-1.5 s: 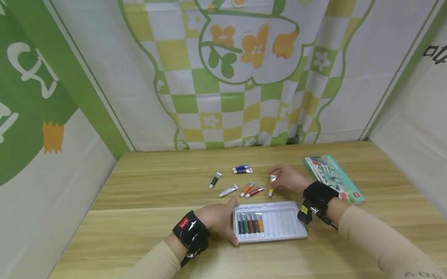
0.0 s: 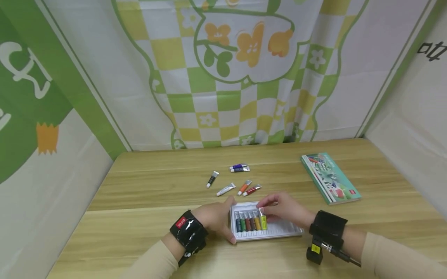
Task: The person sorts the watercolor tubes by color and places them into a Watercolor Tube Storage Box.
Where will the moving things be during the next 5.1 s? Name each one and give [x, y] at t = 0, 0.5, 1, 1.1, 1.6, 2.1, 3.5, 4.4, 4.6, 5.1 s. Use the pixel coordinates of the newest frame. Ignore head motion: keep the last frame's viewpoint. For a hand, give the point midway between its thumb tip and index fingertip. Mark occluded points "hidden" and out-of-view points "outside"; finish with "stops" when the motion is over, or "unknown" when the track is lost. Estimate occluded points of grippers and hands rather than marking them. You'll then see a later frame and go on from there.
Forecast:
purple paint tube: [238, 166] [238, 166] [238, 166] [238, 166] [238, 166] [238, 166] [238, 168] [242, 160] [243, 161] [265, 187]
right hand: [252, 208] [253, 212] [255, 218] [255, 220] [256, 225] [256, 221] [233, 166] [239, 157] [242, 157] [257, 175]

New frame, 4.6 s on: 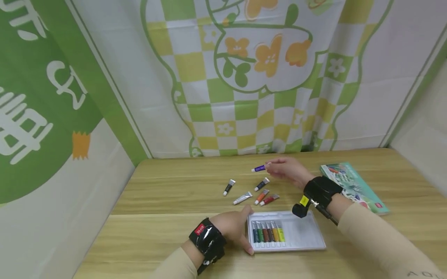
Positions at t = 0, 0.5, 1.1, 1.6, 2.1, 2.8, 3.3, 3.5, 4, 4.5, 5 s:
purple paint tube: [261, 168] [283, 195] [287, 232] stops
right hand: [259, 165] [275, 183] [274, 216] [276, 224] [278, 231] [279, 229] [271, 198] [265, 190] [257, 173] [258, 181] [256, 182]

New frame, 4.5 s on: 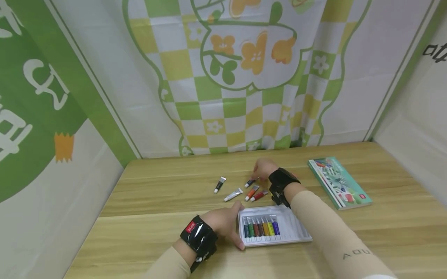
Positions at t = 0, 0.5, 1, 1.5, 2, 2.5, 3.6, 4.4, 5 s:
dark blue paint tube: [251, 181] [248, 183] [247, 175] [254, 169] [269, 184] [281, 216] [282, 225] stops
right hand: [248, 178] [246, 179] [243, 173] [245, 165] [257, 174] [268, 202] [273, 222] [273, 226] [263, 204]

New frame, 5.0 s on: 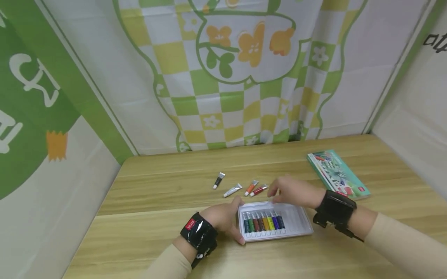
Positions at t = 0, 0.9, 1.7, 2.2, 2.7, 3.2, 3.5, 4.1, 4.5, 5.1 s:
orange paint tube: [251, 188] [250, 188] [249, 184] [254, 183] [284, 208] [286, 220] stops
right hand: [262, 199] [243, 181] [241, 174] [248, 172] [272, 197] [273, 208] [273, 212] [276, 219] [275, 219] [270, 207]

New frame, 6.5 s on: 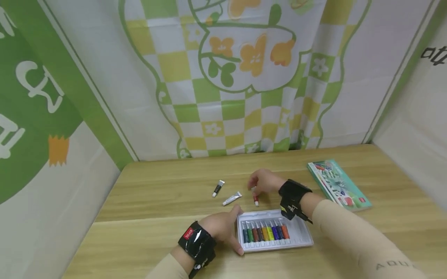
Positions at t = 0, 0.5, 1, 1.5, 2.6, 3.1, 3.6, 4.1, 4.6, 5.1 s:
red paint tube: [256, 197] [256, 198] [254, 193] [271, 196] [290, 228] stops
right hand: [245, 190] [247, 191] [245, 184] [263, 185] [276, 216] [280, 224] [281, 227] [277, 222] [248, 200] [214, 182]

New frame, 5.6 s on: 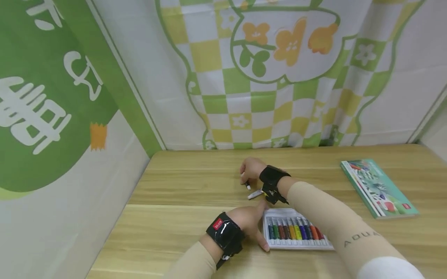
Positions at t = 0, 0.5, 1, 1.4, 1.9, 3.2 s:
black paint tube: [247, 183] [250, 183] [280, 184] [318, 208] [326, 229] [329, 231]
right hand: [236, 178] [239, 177] [268, 175] [302, 195] [310, 211] [317, 230]

